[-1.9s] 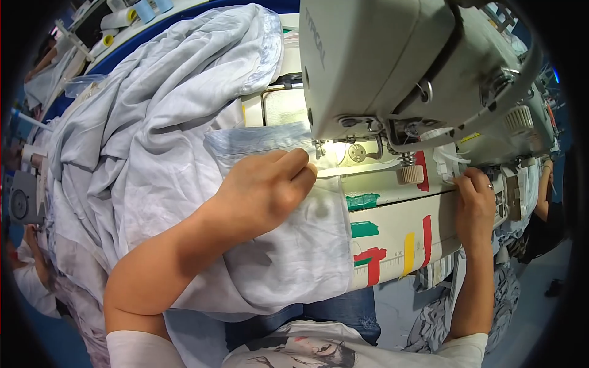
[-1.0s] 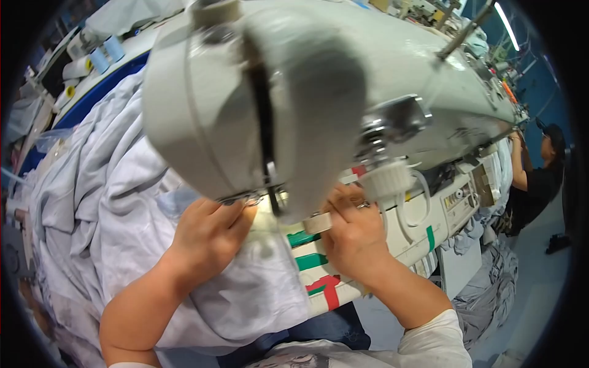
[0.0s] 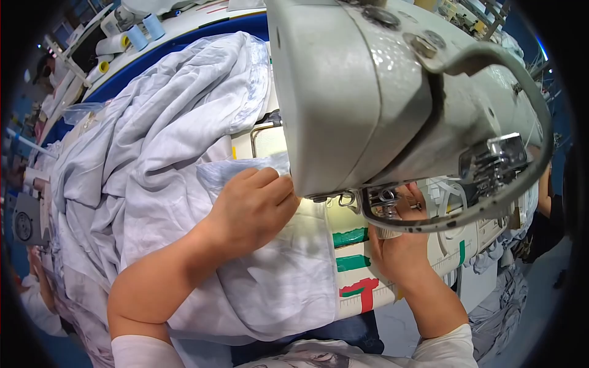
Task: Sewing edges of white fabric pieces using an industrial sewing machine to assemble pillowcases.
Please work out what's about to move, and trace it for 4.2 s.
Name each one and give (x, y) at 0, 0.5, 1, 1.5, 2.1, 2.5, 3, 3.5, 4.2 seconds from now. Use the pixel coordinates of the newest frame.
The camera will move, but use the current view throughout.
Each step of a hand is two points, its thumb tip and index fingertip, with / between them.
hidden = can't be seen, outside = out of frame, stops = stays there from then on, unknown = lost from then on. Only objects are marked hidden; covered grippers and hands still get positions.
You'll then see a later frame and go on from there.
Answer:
large pale grey-white fabric piece: (175, 193) (173, 197) (177, 196) (177, 193) (187, 188) (187, 188) (187, 205) (158, 215) (164, 222)
narrow white ribbon strip: hidden (235, 188) (247, 197) stops
left hand: (283, 208)/(287, 200) (298, 246)/(313, 204) (302, 248)/(317, 203) (299, 256)/(318, 210) (250, 302)/(257, 293) (275, 339)/(267, 338) (170, 285)/(150, 256) outside outside
right hand: (376, 220)/(370, 201) (372, 219)/(367, 203) (368, 179)/(383, 187) (371, 183)/(378, 182) (356, 330)/(356, 323) (296, 326)/(300, 298) outside outside outside

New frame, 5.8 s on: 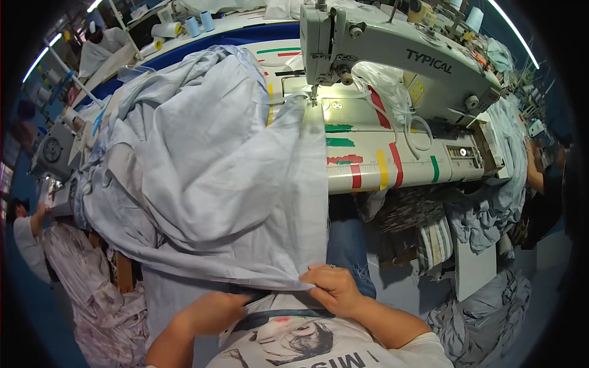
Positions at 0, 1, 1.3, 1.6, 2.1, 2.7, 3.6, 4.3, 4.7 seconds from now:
large pale grey-white fabric piece: (212, 166) (244, 179) (242, 169) (241, 163) (239, 174) (194, 155) (196, 145) (190, 144) (214, 146)
narrow white ribbon strip: (290, 98) (293, 67) (290, 55) (294, 45) hidden hidden hidden hidden hidden
left hand: (239, 315)/(244, 302) (290, 74)/(284, 74) (286, 58)/(278, 60) (286, 47)/(279, 50) (240, 104)/(249, 78) (197, 237)/(176, 230) (102, 270)/(101, 246) (86, 269)/(78, 271) (217, 250)/(203, 243)
right hand: (311, 288)/(303, 282) (324, 253)/(315, 243) (320, 202)/(314, 198) (319, 178)/(311, 166) (307, 188)/(295, 176) (183, 176)/(181, 175) (282, 185)/(272, 163) (238, 204)/(217, 173) (305, 336)/(276, 287)

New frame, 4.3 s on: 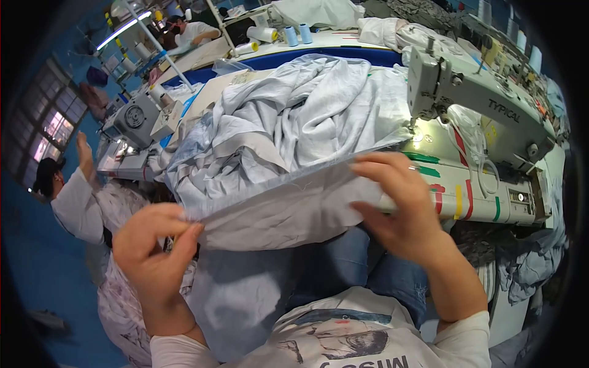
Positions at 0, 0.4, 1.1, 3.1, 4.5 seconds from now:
large pale grey-white fabric piece: (285, 147) (343, 165) (334, 174) (351, 127) (317, 155)
left hand: (195, 230)/(186, 231) (336, 240)/(328, 231) (292, 191)/(273, 168) (301, 107)/(295, 100) (155, 12)/(156, 11)
right hand: (362, 206)/(358, 176) (445, 279)/(434, 247) (379, 320)/(373, 315) (408, 182)/(401, 176) (386, 281)/(376, 265)

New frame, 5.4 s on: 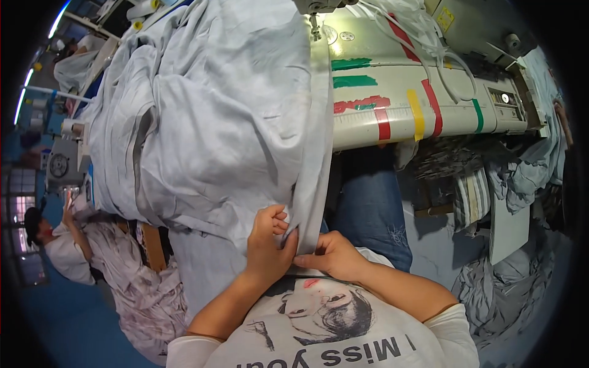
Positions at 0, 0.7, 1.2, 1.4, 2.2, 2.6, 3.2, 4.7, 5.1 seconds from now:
large pale grey-white fabric piece: (221, 129) (221, 158) (229, 159) (224, 166) (233, 124) (230, 104) (247, 65) (225, 96) (208, 111)
left hand: (295, 234)/(285, 209) (174, 312)/(156, 283) (325, 338)/(332, 325) (331, 332)/(332, 325) (245, 272)/(241, 244) (194, 115)/(186, 123) (210, 53)/(204, 55) (132, 135)/(135, 136) unknown
right hand: (295, 262)/(289, 256) (327, 340)/(307, 298) (338, 354)/(333, 349) (369, 297)/(366, 289) (341, 253)/(334, 249) (352, 259)/(347, 254) (351, 186)/(343, 182) (284, 202)/(276, 189) (355, 238)/(335, 246)

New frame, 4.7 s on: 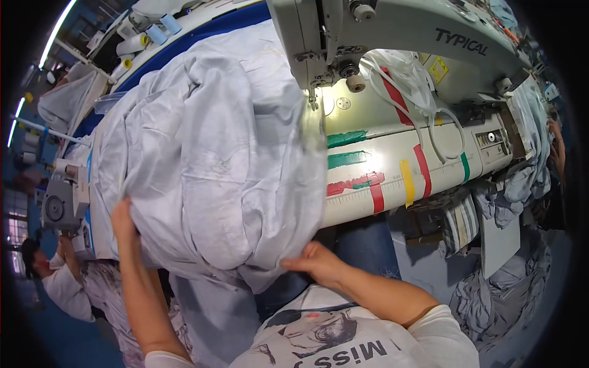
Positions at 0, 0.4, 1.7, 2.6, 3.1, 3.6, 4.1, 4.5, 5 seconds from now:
large pale grey-white fabric piece: (216, 161) (203, 183) (209, 194) (260, 247) (244, 244) (234, 238) (219, 203) (227, 184) (232, 150)
right hand: (284, 266)/(275, 253) (350, 302)/(333, 307) (275, 315)/(269, 309) (335, 361)/(322, 342) outside (375, 344)/(361, 342) (359, 328)/(343, 325) (352, 308)/(343, 303) (354, 270)/(339, 254)

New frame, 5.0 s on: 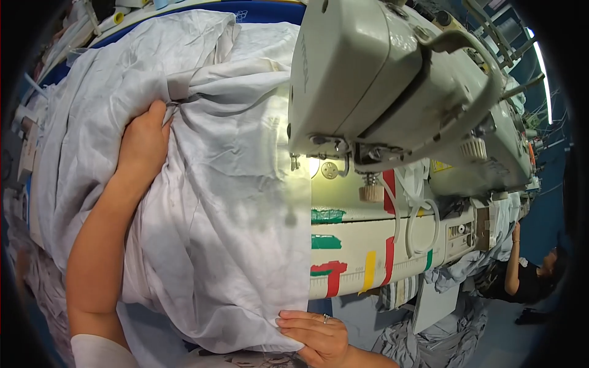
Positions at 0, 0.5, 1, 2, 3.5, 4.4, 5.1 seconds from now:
large pale grey-white fabric piece: (189, 184) (191, 154) (177, 170) (150, 230) outside (171, 253) (189, 200)
left hand: (168, 116)/(159, 118) (195, 64)/(189, 63) (167, 116)/(159, 80) (131, 283)/(135, 257) outside outside/(279, 355) (194, 137)/(185, 129)
right hand: (296, 341)/(284, 326) (295, 287)/(280, 268) (293, 303)/(298, 284) (227, 366)/(209, 332) outside outside/(273, 367) (284, 351)/(276, 342)

